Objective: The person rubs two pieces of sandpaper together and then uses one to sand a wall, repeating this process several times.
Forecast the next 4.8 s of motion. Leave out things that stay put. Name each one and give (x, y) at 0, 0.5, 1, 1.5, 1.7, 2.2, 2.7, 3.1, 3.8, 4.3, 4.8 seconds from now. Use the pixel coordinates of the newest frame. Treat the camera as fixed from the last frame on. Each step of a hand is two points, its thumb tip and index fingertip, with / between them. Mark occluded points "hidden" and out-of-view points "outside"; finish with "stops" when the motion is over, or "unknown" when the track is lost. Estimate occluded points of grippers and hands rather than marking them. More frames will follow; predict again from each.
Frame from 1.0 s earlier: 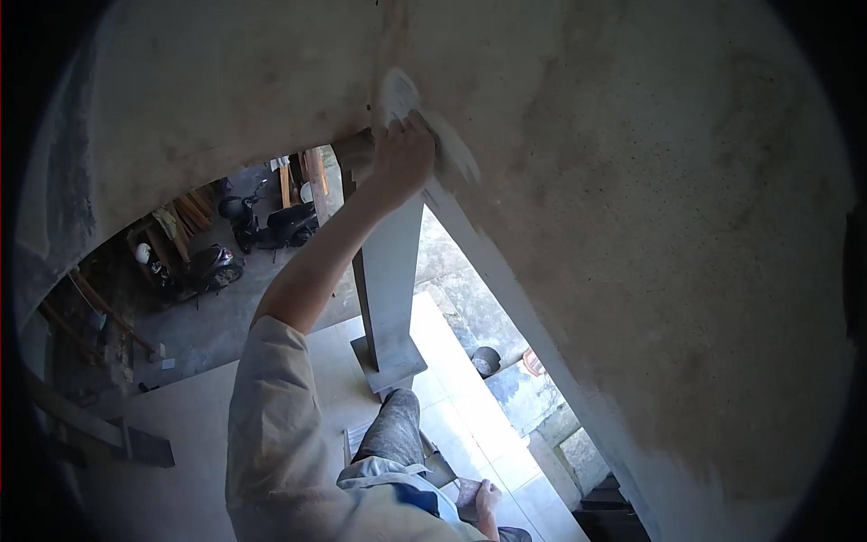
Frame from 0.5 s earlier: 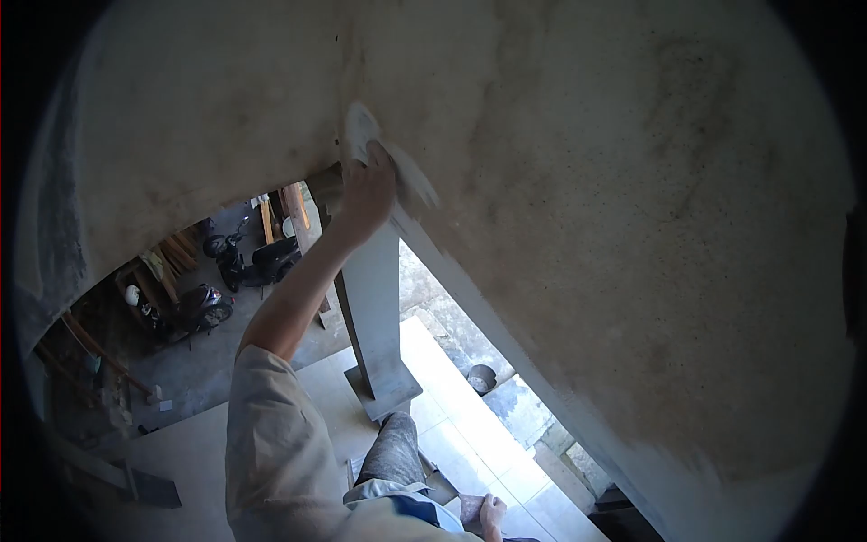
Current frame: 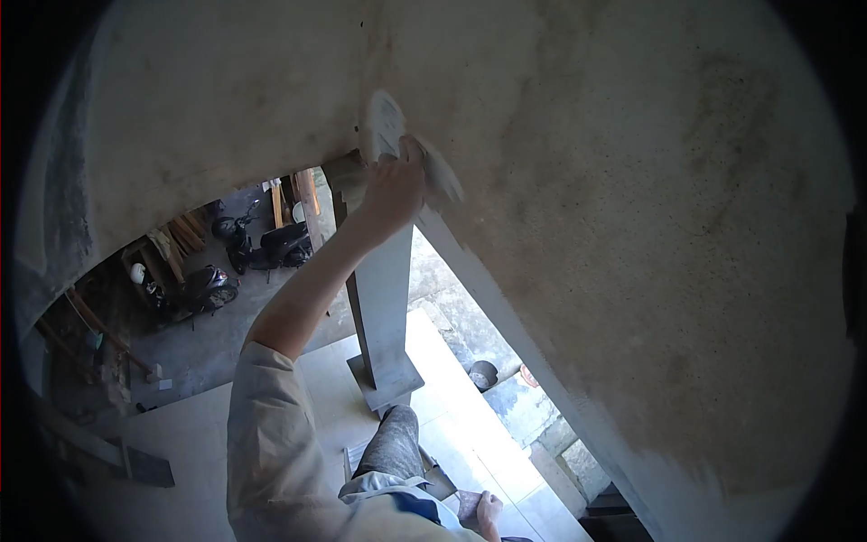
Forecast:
small piece of sandpaper: (401, 148) (386, 131) (402, 162) (385, 134) (402, 158) (384, 136) (409, 149) (399, 136) (393, 128) (418, 167) (387, 132)
left hand: (404, 171)/(400, 131) (396, 163)/(390, 130) (405, 180)/(402, 143) (397, 169)/(390, 135) (406, 184)/(403, 150) (401, 175)/(393, 140) (412, 168)/(408, 137) (409, 164)/(405, 123) (417, 182)/(412, 137) (426, 191)/(418, 148) (401, 170)/(394, 134)

